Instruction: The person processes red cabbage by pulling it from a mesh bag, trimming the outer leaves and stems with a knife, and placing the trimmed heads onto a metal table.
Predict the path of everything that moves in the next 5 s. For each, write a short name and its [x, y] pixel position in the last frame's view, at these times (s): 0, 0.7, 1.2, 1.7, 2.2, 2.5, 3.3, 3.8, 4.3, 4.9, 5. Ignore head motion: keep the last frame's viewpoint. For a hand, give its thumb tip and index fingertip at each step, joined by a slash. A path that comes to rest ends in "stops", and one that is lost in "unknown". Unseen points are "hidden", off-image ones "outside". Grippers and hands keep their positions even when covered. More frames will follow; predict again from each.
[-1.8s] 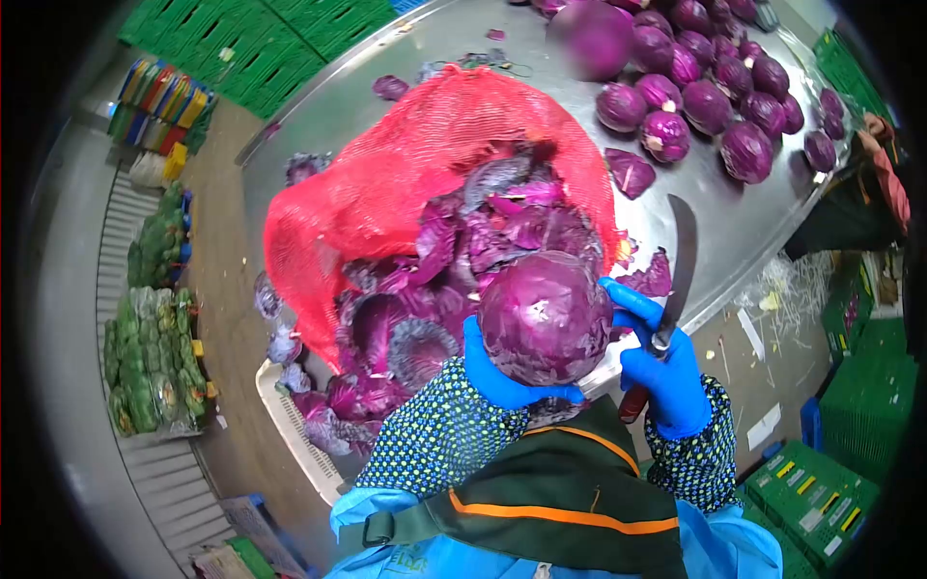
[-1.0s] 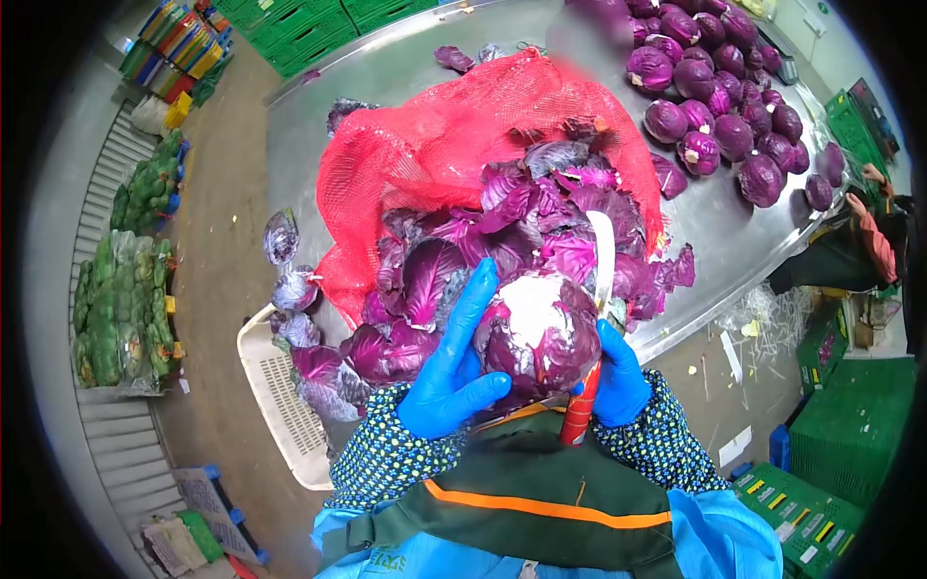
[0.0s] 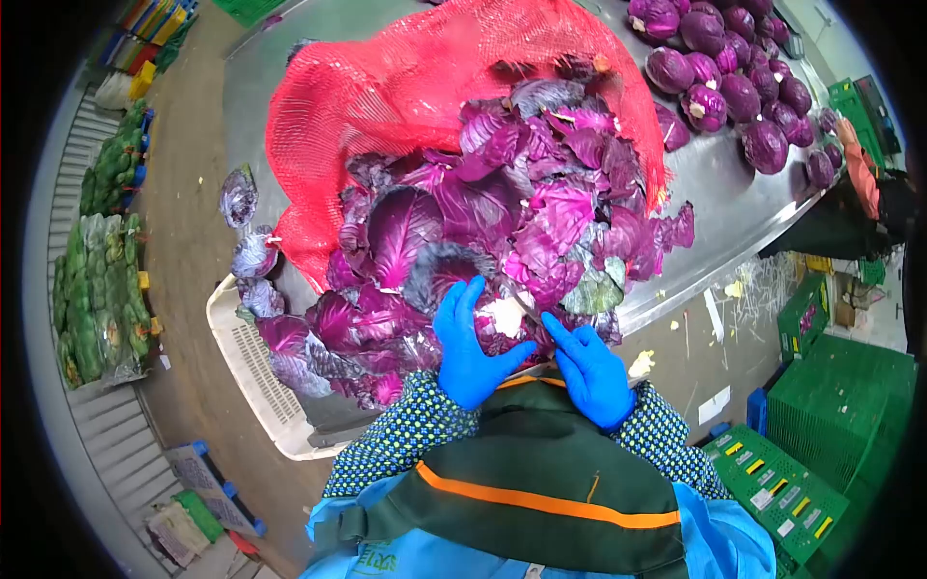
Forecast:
curved knife with red handle: [530, 311] [545, 241] [544, 241] [554, 248] [623, 244] [526, 293] [613, 252] [509, 334] [633, 242] [672, 270] [712, 258]
small red cabbage: [503, 323] [494, 319] [486, 318] [474, 293] [450, 320] [460, 331] [494, 288] [449, 308] [454, 312] [648, 209] [708, 203]
left hand: [525, 345]/[472, 280] [509, 352]/[478, 288] [507, 359]/[462, 282] [523, 356]/[431, 269] [469, 408]/[382, 272] [488, 410]/[403, 275] [508, 428]/[408, 251] [486, 368]/[391, 261] [490, 371]/[394, 264] [640, 286]/[633, 199] [592, 195]/[593, 157]
right hand: [559, 356]/[549, 316] [533, 282]/[545, 261] [517, 271]/[520, 270] [523, 315]/[510, 249] [569, 301]/[560, 254] [515, 372]/[483, 280] [543, 331]/[544, 239] [530, 359]/[504, 278] [576, 263]/[576, 244] [705, 206]/[672, 182] [735, 221]/[716, 198]

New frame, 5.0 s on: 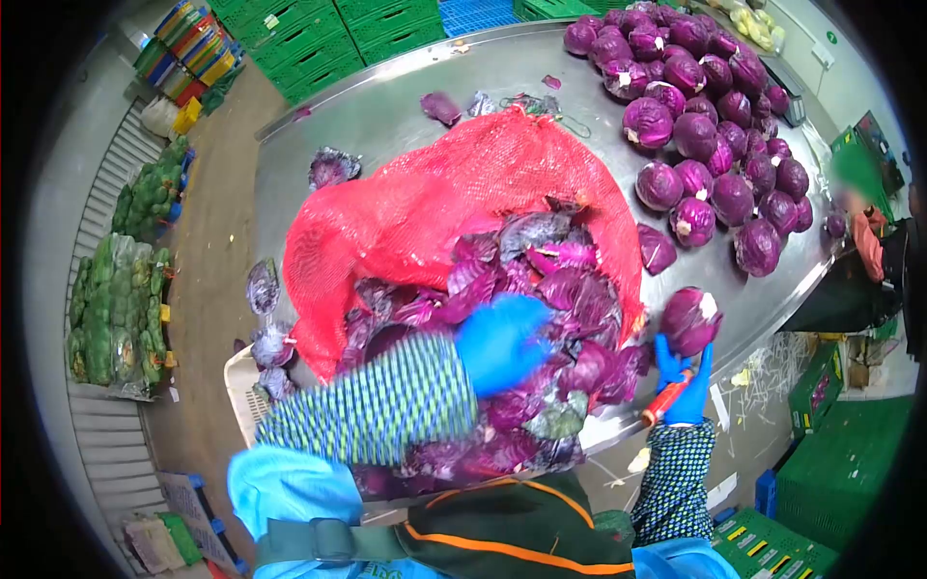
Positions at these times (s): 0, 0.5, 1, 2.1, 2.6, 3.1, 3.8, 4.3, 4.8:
curved knife with red handle: [678, 385] [555, 185] [572, 239] [493, 427] [492, 420] [498, 392] [548, 360] [461, 392] [509, 418]
small red cabbage: [691, 320] [764, 297] stops
large red cabbage: hidden [506, 171] [467, 248] [413, 410] [457, 405] [452, 382] [428, 398] [456, 420] [452, 427]
red mesh bag: [435, 203] [513, 144] [445, 201] [410, 217] stops
left hand: [544, 349]/[550, 314] [518, 154]/[489, 127] [460, 217]/[445, 172] [422, 443]/[385, 386] [474, 442]/[423, 368] [461, 414]/[422, 343] [416, 436]/[400, 353] [466, 442]/[427, 378] [437, 463]/[403, 420]
right hand: [704, 348]/[688, 325] [537, 178]/[539, 177] [533, 261]/[539, 233] [489, 463]/[497, 429] [499, 450]/[508, 428] [503, 410]/[515, 394] [513, 387]/[522, 364] [491, 415]/[482, 384] [488, 441]/[503, 413]

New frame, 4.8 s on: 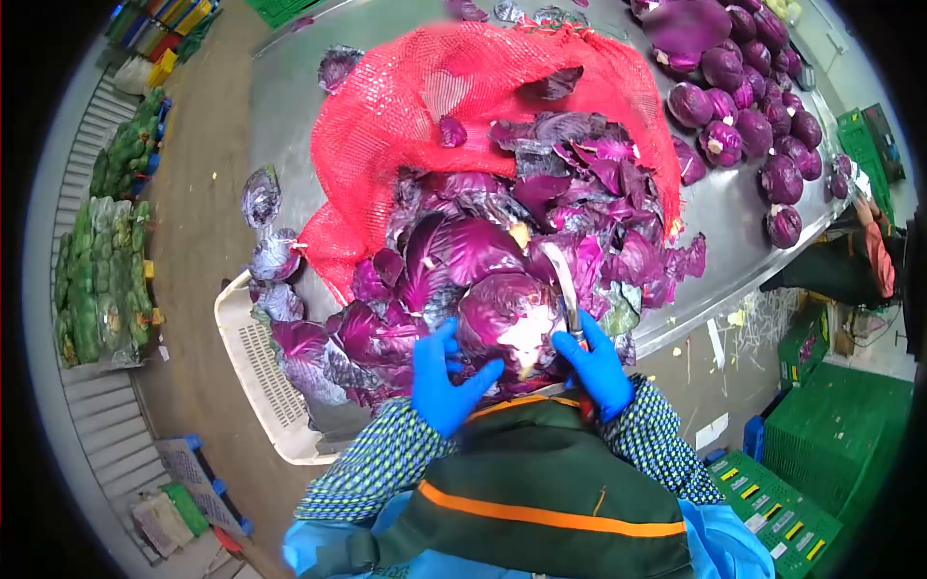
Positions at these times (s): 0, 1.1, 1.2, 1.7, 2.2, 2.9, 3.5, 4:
curved knife with red handle: [572, 311] [630, 221] [640, 256] [590, 271] [583, 260] [586, 263] [585, 291] [611, 273]
large red cabbage: [510, 324] [542, 324] [539, 320] [565, 310] [542, 327] [523, 321] [521, 297] [556, 317]
left hand: [495, 369]/[450, 320] [534, 377]/[533, 298] [517, 377]/[554, 306] [566, 363]/[550, 272] [542, 383]/[497, 297] [451, 329]/[449, 319] [538, 334]/[495, 254] [562, 367]/[540, 271]
right hand: [554, 337]/[560, 308] [613, 238]/[631, 201] [622, 291]/[627, 259] [603, 301]/[600, 264] [567, 289]/[573, 257] [568, 295]/[559, 270] [566, 325]/[571, 305] [612, 315]/[618, 279]

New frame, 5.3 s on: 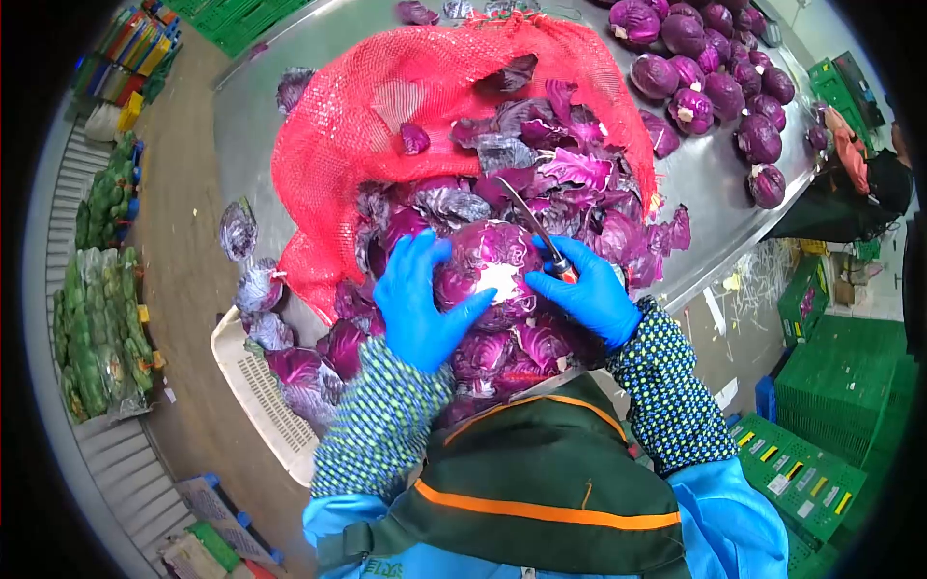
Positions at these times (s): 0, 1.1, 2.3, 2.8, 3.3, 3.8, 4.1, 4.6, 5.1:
curved knife with red handle: [547, 243] [628, 259] hidden [615, 253] [561, 226] [495, 235] [543, 140] [552, 224] [595, 241]
large red cabbage: [490, 275] [482, 267] [452, 310] [495, 280] [484, 268] [485, 259] [492, 278] [492, 286] [505, 290]
left hand: [482, 294]/[441, 238] [463, 272]/[461, 221] [479, 351]/[404, 303] [508, 337]/[447, 261] [524, 305]/[433, 242] [527, 284]/[433, 235] [532, 310]/[447, 258] [519, 327]/[458, 261] [446, 230]/[427, 224]
right hand: [531, 281]/[538, 245] [609, 251]/[603, 234] [465, 274]/[466, 229] [581, 277]/[578, 261] [561, 262]/[549, 223] [540, 261]/[508, 232] [547, 194]/[550, 153] [526, 258]/[533, 236] [556, 265]/[562, 243]

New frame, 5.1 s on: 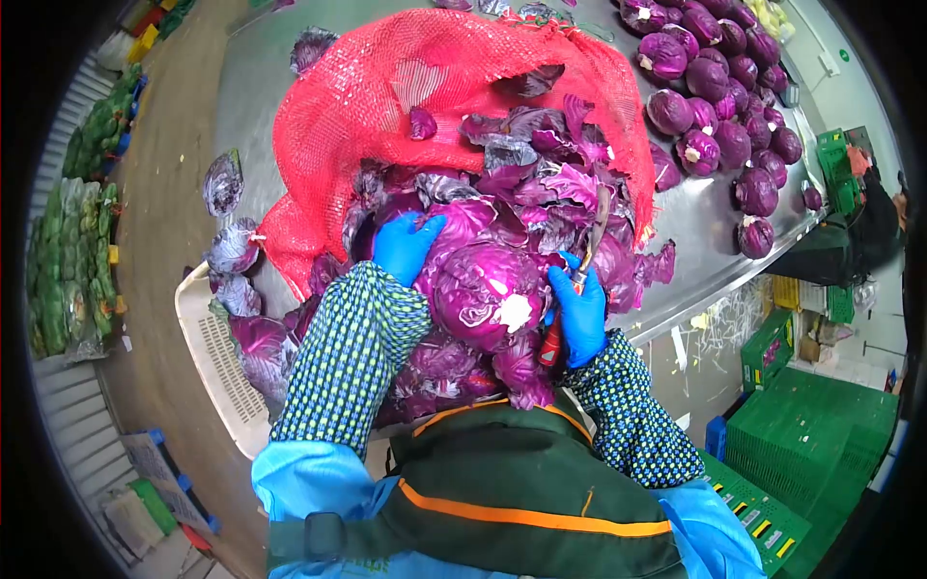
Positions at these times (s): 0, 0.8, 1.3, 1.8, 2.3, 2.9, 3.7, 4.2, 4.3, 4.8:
curved knife with red handle: [587, 261] [601, 205] [521, 284] [473, 310] [506, 250] [515, 271] [537, 260] [519, 243] [513, 238] [569, 219]
large red cabbage: [488, 294] [409, 378] [469, 327] [469, 338] [450, 350] [479, 313] [475, 324] [469, 331] [452, 328] [387, 357]
left hand: [439, 223]/[421, 213] [433, 405]/[373, 339] [497, 363]/[410, 298] [499, 370]/[422, 307] [478, 394]/[401, 321] [495, 351]/[431, 283] [489, 370]/[422, 302] [482, 379]/[415, 309] [467, 378]/[397, 299] [321, 359]/[335, 255]
right hand: [545, 278]/[553, 256] [542, 241]/[560, 204] [540, 338]/[535, 293] [522, 334]/[494, 309] [494, 262]/[502, 246] [510, 312]/[515, 263] [523, 287]/[532, 272] [495, 260]/[509, 244] [494, 270]/[506, 258] [535, 260]/[524, 224]

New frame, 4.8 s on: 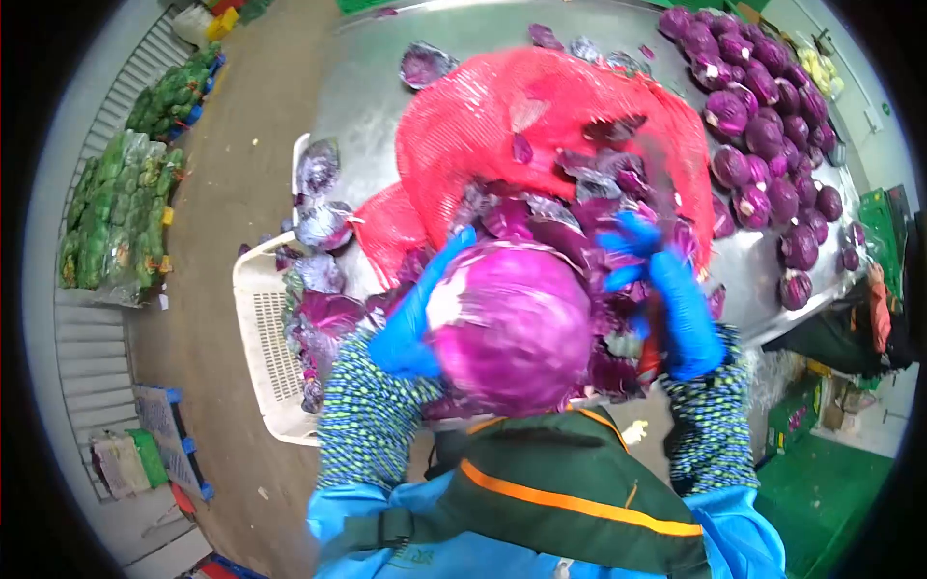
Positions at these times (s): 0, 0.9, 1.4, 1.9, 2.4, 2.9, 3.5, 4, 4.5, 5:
curved knife with red handle: [659, 239] [574, 301] [610, 273] [592, 248] [628, 267] [668, 217] [585, 290] [605, 316] [611, 326] [611, 307]
large red cabbage: [510, 326] [553, 303] [539, 328] [542, 340] [564, 313] [536, 302] [545, 311] [557, 328] [566, 317] [576, 308]
left hand: [454, 315]/[474, 235] [569, 332]/[524, 267] [558, 365]/[513, 301] [549, 383]/[514, 301] [555, 350]/[528, 282] [502, 369]/[475, 240] [548, 367]/[529, 268] [578, 367]/[572, 309] [577, 355]/[562, 286] [572, 350]/[595, 305]
right hand: [633, 266]/[621, 240] [605, 341]/[591, 309] [594, 288]/[611, 254] [569, 273]/[589, 255] [615, 324]/[602, 272] [638, 257]/[634, 209] [582, 316]/[584, 286] [606, 361]/[611, 321] [609, 369]/[618, 334] [604, 347]/[607, 317]

